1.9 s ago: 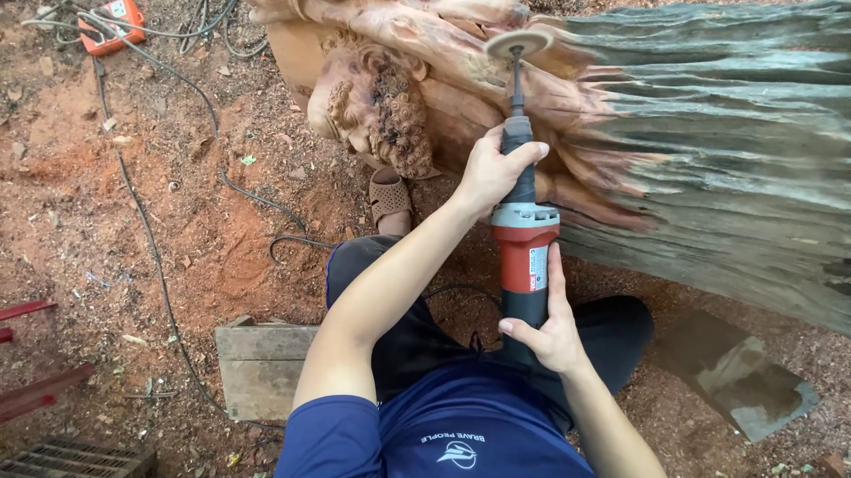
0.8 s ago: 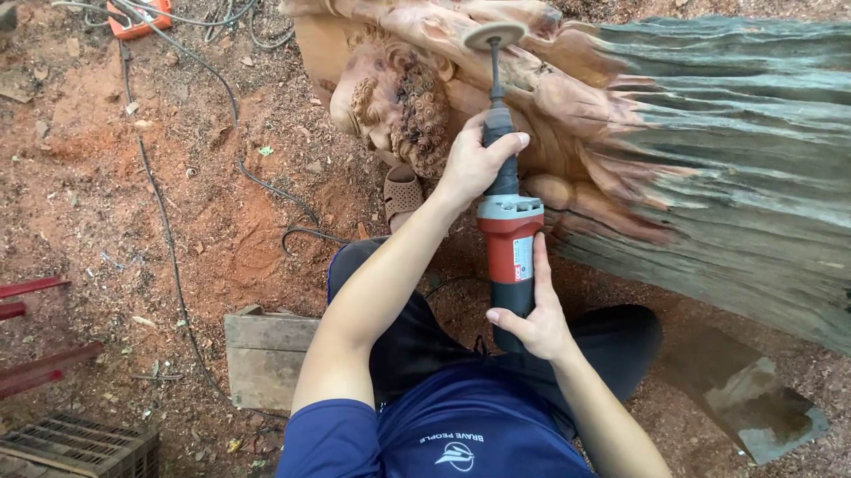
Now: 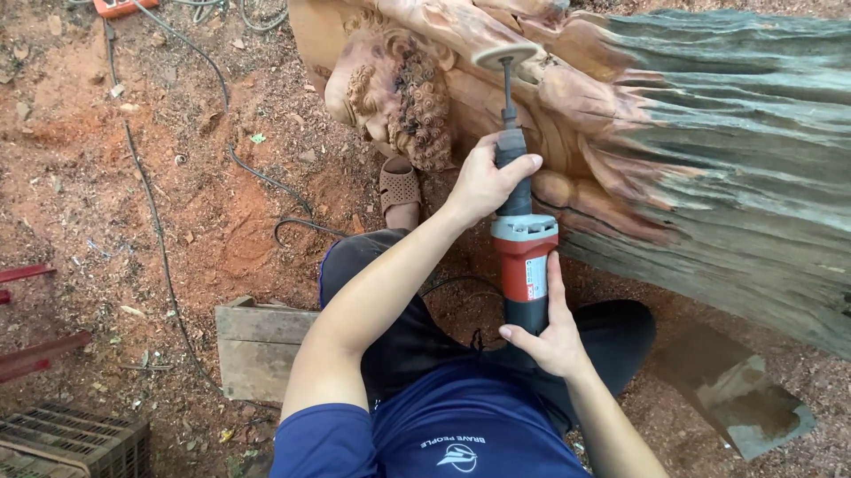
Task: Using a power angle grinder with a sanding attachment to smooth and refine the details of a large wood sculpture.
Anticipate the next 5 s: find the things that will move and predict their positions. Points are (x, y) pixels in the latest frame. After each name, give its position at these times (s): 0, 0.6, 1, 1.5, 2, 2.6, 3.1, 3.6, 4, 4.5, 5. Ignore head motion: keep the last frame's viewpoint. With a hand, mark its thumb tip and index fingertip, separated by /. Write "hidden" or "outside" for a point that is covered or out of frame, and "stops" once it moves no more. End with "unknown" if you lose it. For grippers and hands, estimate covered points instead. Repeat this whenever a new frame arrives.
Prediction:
red and black power grinder with sanding disc: (525, 239) (537, 253) (547, 264) (592, 290) (597, 277) (567, 203) (570, 200) (663, 246) (598, 217) (526, 107) (485, 46)
left hand: (540, 158)/(513, 136) (554, 177)/(531, 160) (561, 184)/(551, 190) (620, 212)/(604, 224) (638, 187)/(619, 185) (624, 146)/(587, 145) (626, 139)/(588, 147) (695, 151)/(653, 164) (625, 100)/(595, 120) (546, 43)/(519, 78) (504, 2)/(482, 42)
right hand: (498, 327)/(557, 250) (509, 341)/(569, 266) (523, 352)/(578, 280) (556, 385)/(626, 317) (535, 385)/(622, 322) (480, 255)/(607, 234) (492, 251)/(614, 228) (631, 359)/(706, 294) (574, 373)/(635, 276) (482, 175)/(570, 126) (438, 82)/(524, 56)

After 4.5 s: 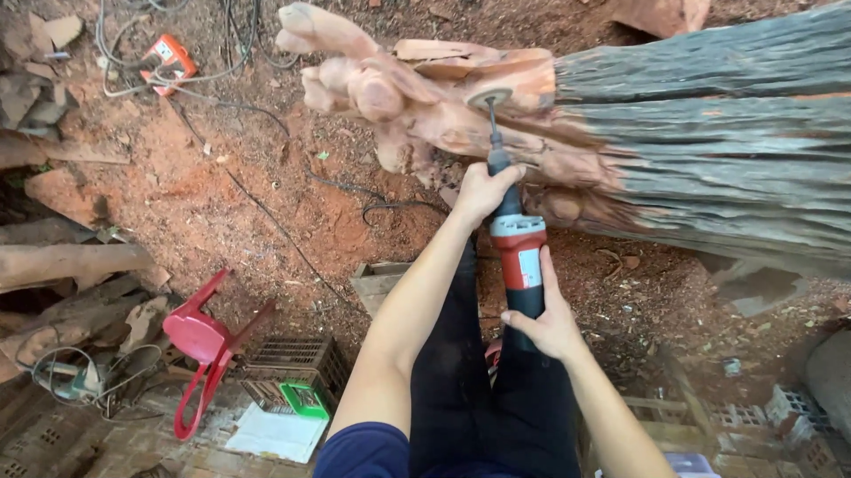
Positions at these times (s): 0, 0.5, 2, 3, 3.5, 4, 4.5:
red and black power grinder with sanding disc: (517, 234) (484, 207) (445, 172) (408, 155) (413, 166) (379, 222) (416, 235)
left hand: (525, 168)/(512, 182) (490, 146)/(481, 160) (444, 117)/(439, 135) (408, 68)/(398, 76) (414, 93)/(404, 106) (363, 158)/(367, 159) (410, 168)/(408, 172)
right hand: (497, 313)/(545, 244) (466, 294)/(508, 223) (438, 260)/(473, 180) (389, 242)/(438, 167) (407, 264)/(445, 180) (289, 250)/(294, 302) (410, 281)/(423, 236)

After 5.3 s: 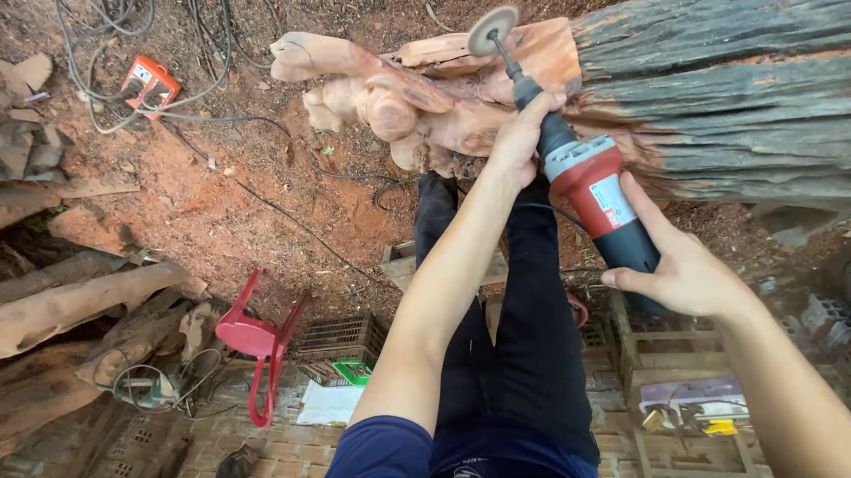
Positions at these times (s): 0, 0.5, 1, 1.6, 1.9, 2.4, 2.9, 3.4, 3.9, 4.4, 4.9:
red and black power grinder with sanding disc: (582, 166) (546, 181) (556, 207) (553, 205) (571, 210) (556, 199) (554, 197) (566, 207) (545, 233) (544, 216) (518, 221)
left hand: (563, 99)/(560, 97) (550, 112)/(537, 124) (555, 145)/(548, 156) (550, 141)/(548, 145) (566, 148)/(562, 154) (544, 143)/(542, 145) (541, 140)/(537, 141) (548, 150)/(547, 156) (543, 170)/(533, 178) (533, 158)/(529, 168) (515, 164)/(511, 174)
right hand: (609, 279)/(627, 174) (542, 283)/(583, 193) (558, 306)/(592, 217) (556, 299)/(587, 217) (577, 303)/(605, 226) (576, 292)/(590, 214) (578, 290)/(589, 209) (587, 302)/(601, 217) (538, 346)/(566, 255) (563, 312)/(581, 228) (520, 315)/(552, 238)

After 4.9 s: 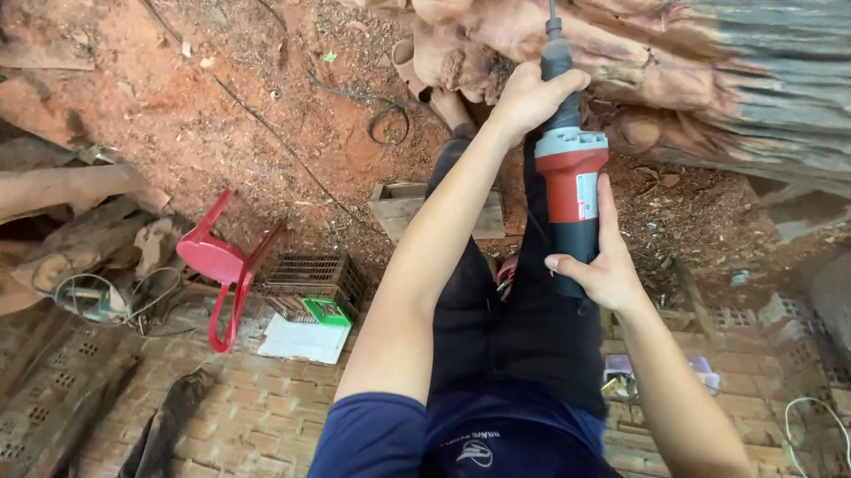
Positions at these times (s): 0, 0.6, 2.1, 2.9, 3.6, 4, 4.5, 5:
red and black power grinder with sanding disc: (570, 153) (541, 152) (536, 152) (532, 145) (554, 147) (535, 133) (539, 149) (533, 145)
left hand: (585, 81)/(573, 95) (567, 89)/(552, 93) (554, 87)/(537, 96) (548, 73)/(528, 83) (555, 69)/(538, 81) (540, 55)/(524, 66) (541, 77)/(526, 86) (541, 74)/(524, 85)
right hand: (551, 260)/(605, 178) (508, 257)/(575, 180) (509, 261)/(565, 181) (506, 260)/(565, 172) (551, 266)/(593, 175) (528, 257)/(568, 163) (534, 267)/(577, 180) (514, 256)/(568, 174)

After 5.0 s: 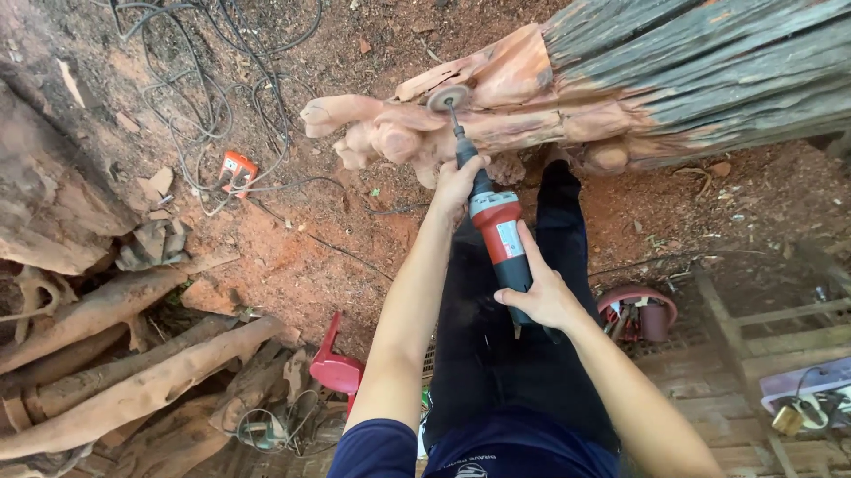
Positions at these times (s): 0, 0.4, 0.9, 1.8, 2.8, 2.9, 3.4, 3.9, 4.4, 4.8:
red and black power grinder with sanding disc: (493, 208) (509, 223) (540, 211) (545, 203) (538, 213) (533, 215) (531, 217) (535, 235) (540, 236) (556, 249)
left hand: (487, 157)/(482, 168) (506, 169)/(500, 178) (526, 162)/(520, 170) (520, 159)/(516, 168) (519, 167)/(515, 169) (510, 169)/(506, 167) (509, 166)/(505, 171) (517, 186)/(513, 186) (525, 188)/(518, 181) (545, 198)/(536, 187)
right hand: (494, 295)/(519, 221) (500, 309)/(530, 232) (555, 288)/(565, 216) (582, 277)/(575, 206) (563, 292)/(566, 222) (562, 290)/(563, 223) (555, 293)/(559, 226) (558, 310)/(562, 243) (564, 315)/(570, 246) (571, 327)/(584, 261)

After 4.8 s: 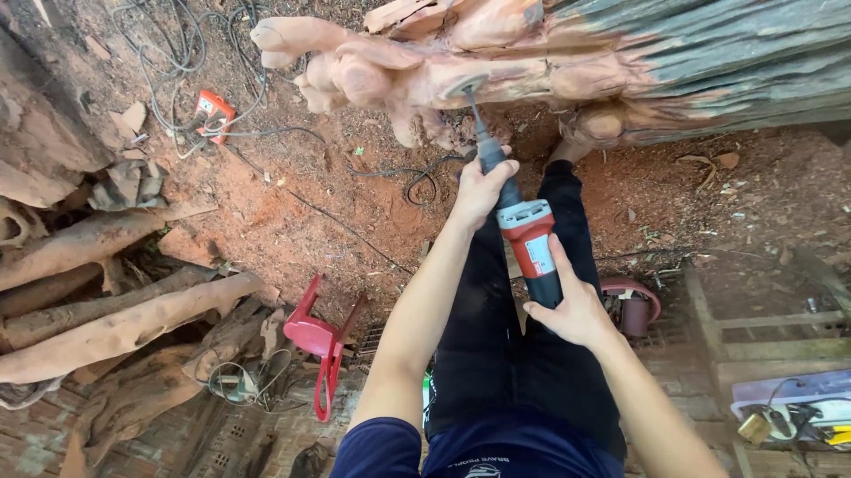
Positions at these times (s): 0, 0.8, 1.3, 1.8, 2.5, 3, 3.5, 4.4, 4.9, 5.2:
red and black power grinder with sanding disc: (525, 220) (503, 206) (518, 219) (537, 206) (499, 189) (483, 186) (435, 128) (435, 101) (415, 125) (389, 117)
left hand: (521, 163)/(513, 151) (498, 149)/(492, 138) (518, 163)/(509, 148) (542, 146)/(535, 135) (501, 125)/(498, 128) (481, 112)/(476, 114) (403, 73)/(416, 89) (388, 63)/(409, 76) (380, 89)/(400, 92) (333, 75)/(358, 80)
right hand: (529, 307)/(554, 237) (507, 294)/(533, 223) (518, 304)/(547, 237) (528, 293)/(567, 222) (487, 280)/(526, 205) (478, 275)/(509, 191) (454, 226)/(440, 114) (493, 184)/(459, 80) (450, 204)/(422, 107) (447, 202)/(425, 94)

